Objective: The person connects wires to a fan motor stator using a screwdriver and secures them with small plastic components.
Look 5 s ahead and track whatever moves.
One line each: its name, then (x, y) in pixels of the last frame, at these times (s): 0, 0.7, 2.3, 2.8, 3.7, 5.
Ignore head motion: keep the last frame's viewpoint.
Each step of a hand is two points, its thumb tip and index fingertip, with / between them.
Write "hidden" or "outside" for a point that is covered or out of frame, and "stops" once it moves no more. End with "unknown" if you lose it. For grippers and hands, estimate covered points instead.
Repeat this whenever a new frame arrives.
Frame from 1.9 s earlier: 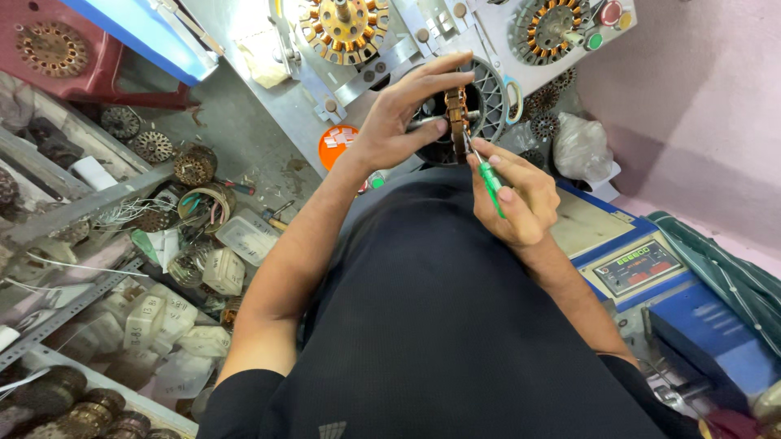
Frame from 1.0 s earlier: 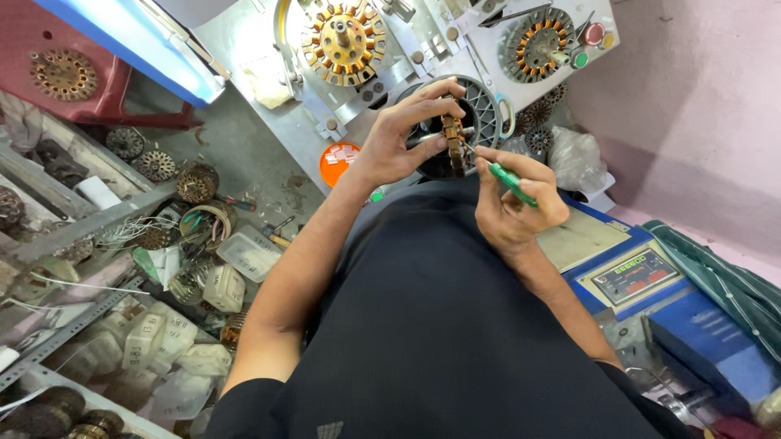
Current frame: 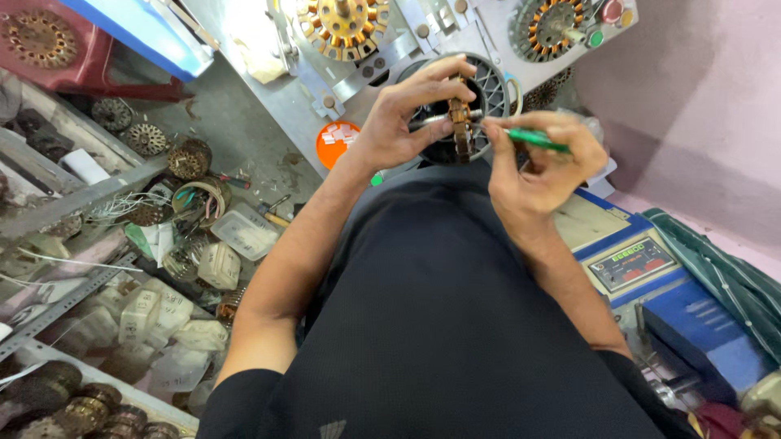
green-handled screwdriver: (522, 137) (528, 83) (614, 260) (580, 224) (521, 106) (508, 146)
copper-wound stator with shaft: (460, 118) (449, 122) (488, 125) (488, 125) (488, 125) (431, 138)
left hand: (454, 128)/(466, 95) (444, 121)/(460, 94) (432, 108)/(430, 89) (369, 140)/(361, 125) (365, 152)/(363, 146) (466, 181)/(452, 98)
right hand: (492, 126)/(556, 126) (493, 90)/(551, 57) (586, 234)/(553, 207) (561, 226)/(561, 203) (492, 103)/(484, 94) (472, 138)/(479, 129)

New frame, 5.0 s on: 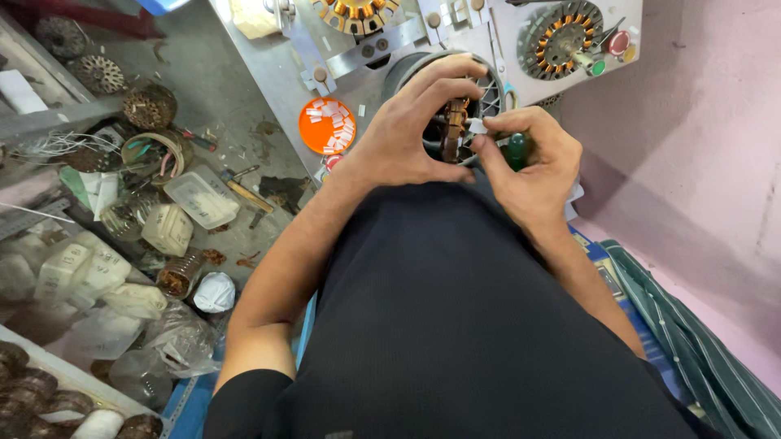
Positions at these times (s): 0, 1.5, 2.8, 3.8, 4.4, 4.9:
green-handled screwdriver: (517, 148) (517, 120) (541, 155) (510, 145) (525, 98) (543, 132)
copper-wound stator with shaft: (455, 124) (444, 129) (444, 122) (451, 137) (444, 140) (443, 137)
left hand: (471, 175)/(480, 87) (443, 135)/(462, 96) (448, 151)/(460, 79) (442, 134)/(461, 106) (435, 131)/(453, 109) (436, 129)/(456, 93)
right hand: (483, 133)/(493, 125) (471, 131)/(475, 118) (508, 144)/(595, 144) (492, 142)/(545, 157) (496, 109)/(555, 84) (509, 124)/(587, 110)

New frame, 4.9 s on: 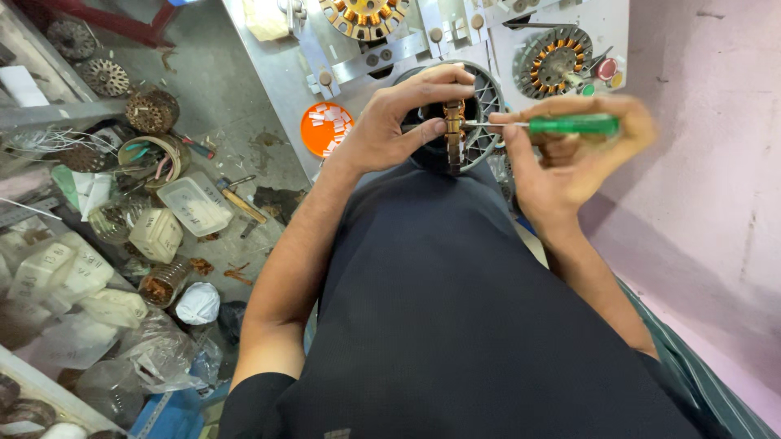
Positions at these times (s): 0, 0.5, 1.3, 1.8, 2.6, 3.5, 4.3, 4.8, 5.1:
green-handled screwdriver: (547, 124) (520, 111) (539, 107) (552, 104) (525, 105) (494, 165) (522, 127) (493, 117) (483, 112)
right hand: (515, 120)/(589, 101) (504, 111)/(545, 80) (478, 129)/(479, 107) (522, 115)/(609, 67) (508, 108)/(549, 69) (475, 157)/(503, 170) (495, 124)/(573, 73) (479, 117)/(501, 65) (477, 118)/(480, 55)

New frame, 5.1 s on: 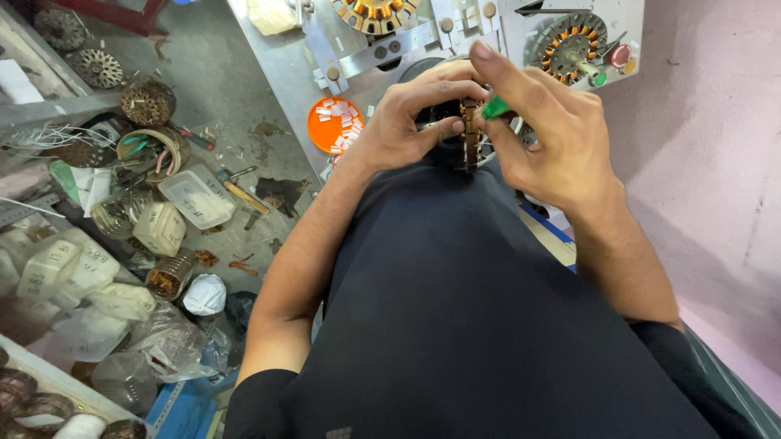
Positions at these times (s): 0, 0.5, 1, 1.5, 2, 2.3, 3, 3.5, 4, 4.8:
green-handled screwdriver: (494, 109) (563, 89) (527, 109) (552, 86) (553, 78) (529, 141) (613, 110) (563, 121) (476, 164) (525, 154)
copper-wound stator with shaft: (470, 127) (476, 126) (478, 125) (477, 129) (478, 130) (481, 128) (445, 150) (445, 150) (445, 150) (461, 129)
small white plastic insert: hidden hidden hidden hidden hidden hidden hidden hidden (403, 145) (485, 128)
left hand: (466, 128)/(482, 95) (461, 127)/(480, 93) (464, 129)/(478, 94) (462, 128)/(480, 94) (460, 129)/(480, 92) (462, 128)/(480, 89) (336, 134)/(329, 130) (355, 129)/(354, 123) (393, 147)/(386, 138) (450, 124)/(451, 90)
right hand: (488, 113)/(493, 50) (529, 102)/(622, 23) (492, 108)/(556, 43) (516, 95)/(586, 33) (517, 93)/(586, 32) (506, 124)/(556, 112) (610, 87)/(668, 56) (563, 93)/(598, 61) (436, 164)/(438, 142) (492, 134)/(499, 124)

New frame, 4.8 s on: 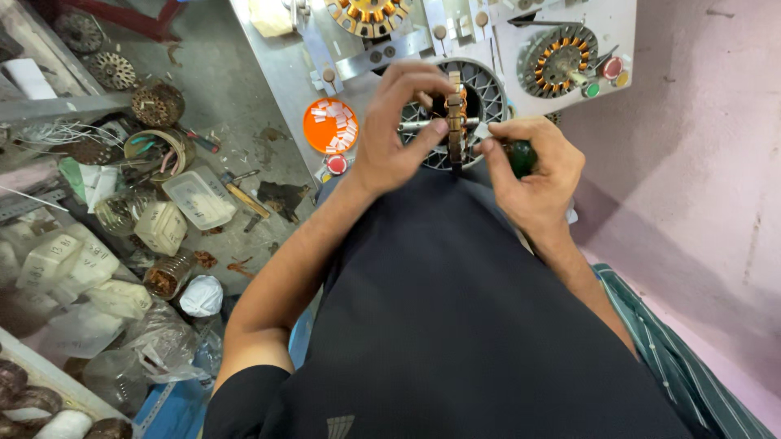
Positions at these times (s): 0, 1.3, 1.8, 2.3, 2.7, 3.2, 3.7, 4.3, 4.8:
green-handled screwdriver: (520, 156) (496, 139) (514, 107) (514, 112) (574, 110) (507, 187) (463, 194) (502, 163) (546, 138)
copper-wound stator with shaft: (456, 123) (449, 125) (443, 133) (441, 135) (447, 129) (456, 133) stops
left hand: (448, 125)/(449, 91) (446, 127)/(461, 100) (448, 142)/(468, 99) (450, 154)/(470, 99) (468, 176)/(477, 86) (449, 139)/(474, 97) (451, 139)/(463, 104) (451, 141)/(462, 109) (448, 133)/(465, 107)
right hand: (488, 137)/(495, 126) (468, 132)/(470, 120) (477, 133)/(479, 117) (478, 134)/(494, 107) (579, 102)/(621, 88) (490, 165)/(545, 198) (453, 180)/(455, 220) (485, 151)/(530, 172) (511, 129)/(581, 120)

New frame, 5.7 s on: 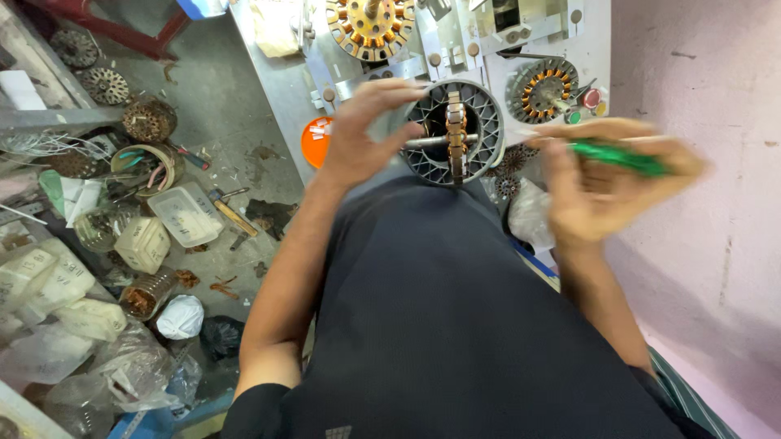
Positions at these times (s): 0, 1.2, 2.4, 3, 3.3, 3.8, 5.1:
green-handled screwdriver: (593, 150) (556, 170) (500, 172) (491, 175) (489, 173) (485, 164) (552, 140)
copper-wound stator with shaft: (456, 138) (456, 138) (447, 138) (447, 147) stops
small white plastic insert: hidden (383, 159) (469, 148) (457, 148) (457, 150) hidden hidden
left hand: (415, 130)/(415, 103) (369, 158)/(371, 148) (436, 145)/(441, 110) (440, 156)/(451, 125) (440, 158)/(451, 127) (440, 153)/(453, 128) (458, 196)/(464, 98)
right hand: (554, 141)/(622, 141) (516, 150)/(515, 140) (476, 154)/(484, 145) (463, 153)/(467, 145) (462, 153)/(465, 146) (463, 154)/(464, 147) (560, 129)/(588, 117)

